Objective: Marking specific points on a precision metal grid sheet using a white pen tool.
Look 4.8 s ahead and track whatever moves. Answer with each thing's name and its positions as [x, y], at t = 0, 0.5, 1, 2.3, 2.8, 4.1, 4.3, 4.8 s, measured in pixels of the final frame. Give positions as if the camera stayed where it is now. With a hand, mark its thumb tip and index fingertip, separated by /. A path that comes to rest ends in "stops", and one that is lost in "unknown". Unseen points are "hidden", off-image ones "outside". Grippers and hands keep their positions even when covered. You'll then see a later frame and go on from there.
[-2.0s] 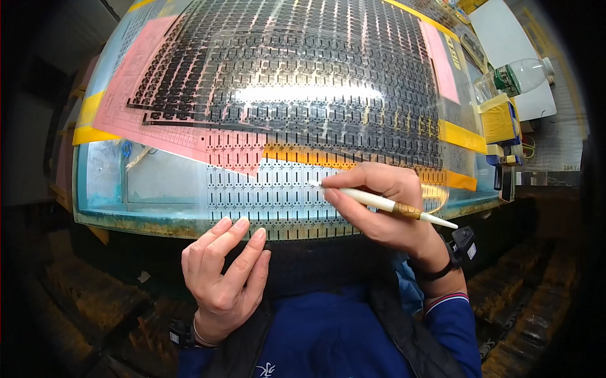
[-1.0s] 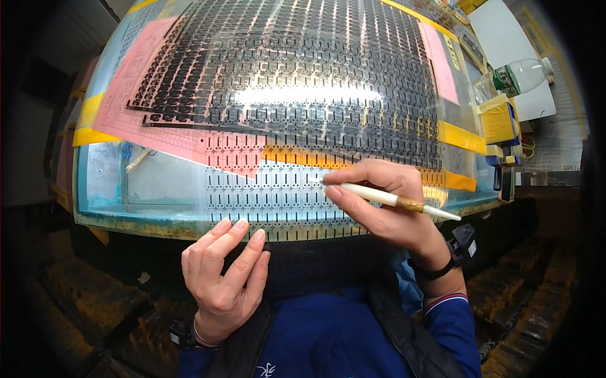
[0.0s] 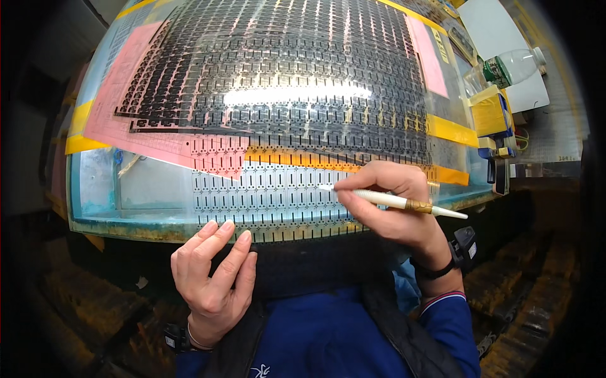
white pen tool with tape band: [395, 201] [396, 202] [400, 196] [415, 198] [420, 196] [426, 196] [424, 200] [417, 194]
right hand: [342, 195]/[340, 184] [343, 200]/[340, 190] [347, 195]/[344, 185] [366, 193]/[364, 186] [369, 193]/[365, 186] [376, 185]/[375, 179] [373, 196]/[372, 189] [361, 179]/[358, 169]

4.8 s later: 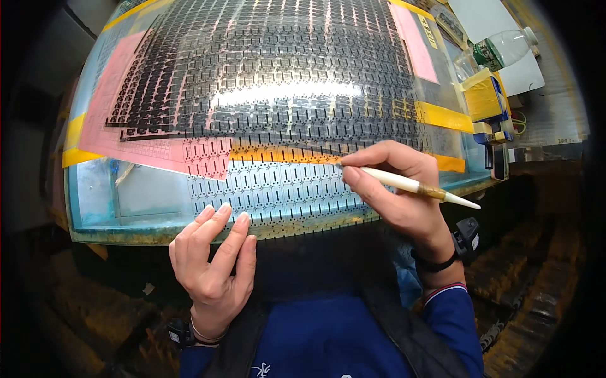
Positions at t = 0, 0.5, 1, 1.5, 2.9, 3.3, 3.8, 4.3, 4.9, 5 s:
white pen tool with tape band: [408, 184] [385, 189] [385, 191] [355, 278] [375, 192] [374, 195] [366, 186] [366, 210] [364, 195] [367, 216]
transparent grid-patterned sheet: [299, 130] [296, 130] [297, 130] [302, 115] [311, 129] [312, 127] [313, 125] [311, 124] [322, 123] [323, 123]
left hand: [242, 241]/[242, 218] [248, 239]/[245, 218] [249, 241]/[246, 218] [248, 237]/[246, 215] [233, 245]/[223, 221] unknown
right hand: [348, 172]/[346, 162] [328, 192]/[326, 184] [329, 192]/[328, 184] [324, 267]/[305, 242] [320, 191]/[316, 182] [319, 189]/[316, 179] [311, 184]/[307, 176] [314, 213]/[307, 206] [313, 193]/[307, 182] [317, 214]/[309, 206]

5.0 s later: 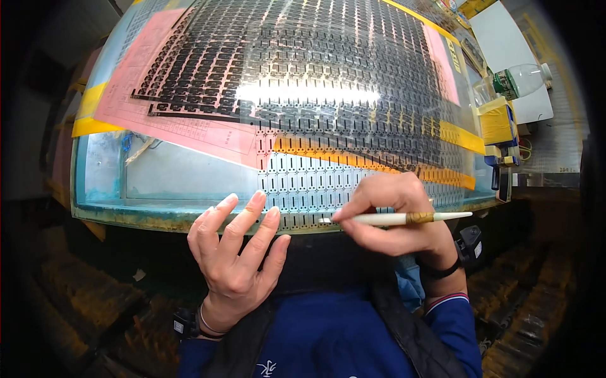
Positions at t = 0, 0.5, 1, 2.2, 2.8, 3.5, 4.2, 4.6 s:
white pen tool with tape band: [396, 219] [415, 209] [414, 205] [408, 199] [415, 205] [417, 196] [407, 210] [414, 209]
right hand: [348, 214]/[342, 205] [366, 200]/[364, 192] [367, 198]/[363, 189] [363, 201]/[357, 190] [369, 206]/[364, 196] [370, 191]/[365, 182] [361, 209]/[357, 200] [368, 204]/[362, 195]

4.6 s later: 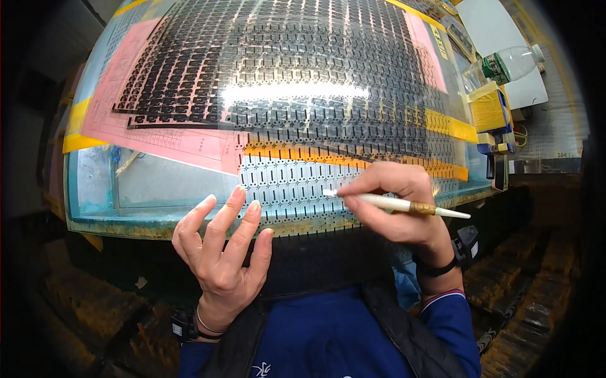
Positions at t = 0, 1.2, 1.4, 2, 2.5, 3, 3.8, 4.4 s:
white pen tool with tape band: [399, 205] [399, 199] [396, 206] [421, 191] [408, 220] [394, 206] [395, 201] [378, 194]
left hand: [257, 234]/[252, 208] [260, 233]/[251, 210] [261, 232]/[251, 209] [258, 229]/[250, 205] [261, 229]/[252, 205] [274, 224]/[263, 200] [273, 225]/[262, 201] [231, 196]/[237, 162]
right hand: [350, 202]/[343, 193] [349, 195]/[344, 183] [344, 206]/[338, 195] [373, 181]/[369, 172] [361, 224]/[353, 217] [344, 206]/[336, 200] [343, 203]/[337, 191] [325, 197]/[319, 185]

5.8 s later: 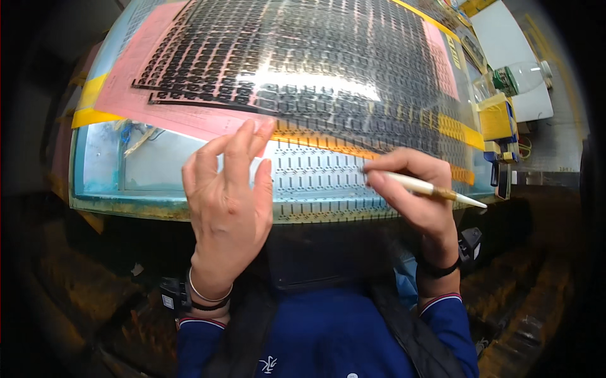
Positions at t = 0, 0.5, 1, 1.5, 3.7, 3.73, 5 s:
white pen tool with tape band: [423, 187] [405, 195] [409, 209] [473, 214] [359, 224] [364, 225] [401, 200]
transparent grid-patterned sheet: [365, 111] [365, 117] [367, 117] [380, 111] [290, 101] [288, 103] [264, 104]
left hand: [260, 166]/[258, 120] [259, 166]/[258, 124] [258, 167]/[263, 124] [284, 186]/[288, 150] [301, 310]/[315, 295] [294, 319]/[311, 304] [298, 233]/[302, 197]
right hand: [369, 183]/[365, 173] [357, 191]/[355, 181] [363, 203]/[359, 194] [452, 191]/[443, 176] [332, 208]/[324, 188] [335, 206]/[327, 186] [351, 187]/[347, 179]

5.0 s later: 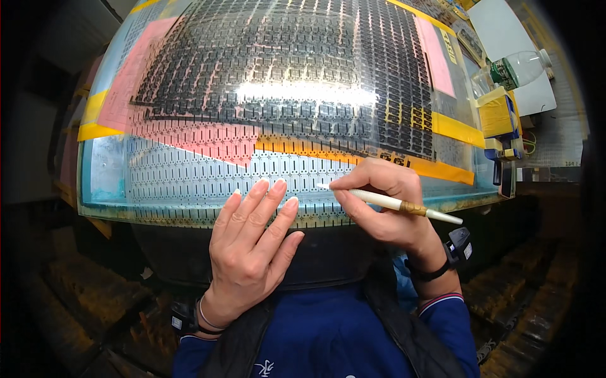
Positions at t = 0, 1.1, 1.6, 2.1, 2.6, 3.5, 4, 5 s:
white pen tool with tape band: [391, 203] [391, 199] [464, 165] [436, 266] [436, 265] [342, 276] [490, 231] [492, 227]
transparent grid-patterned sheet: [250, 113] hidden [261, 108] [272, 105] [272, 105] [262, 80] outside [323, 112]
right hand: [340, 190]/[336, 183] [341, 190]/[338, 181] [428, 156]/[411, 150] [391, 272]/[392, 269] [389, 273]/[386, 270] [324, 248]/[304, 206] [507, 205]/[516, 160] [501, 196]/[502, 170]

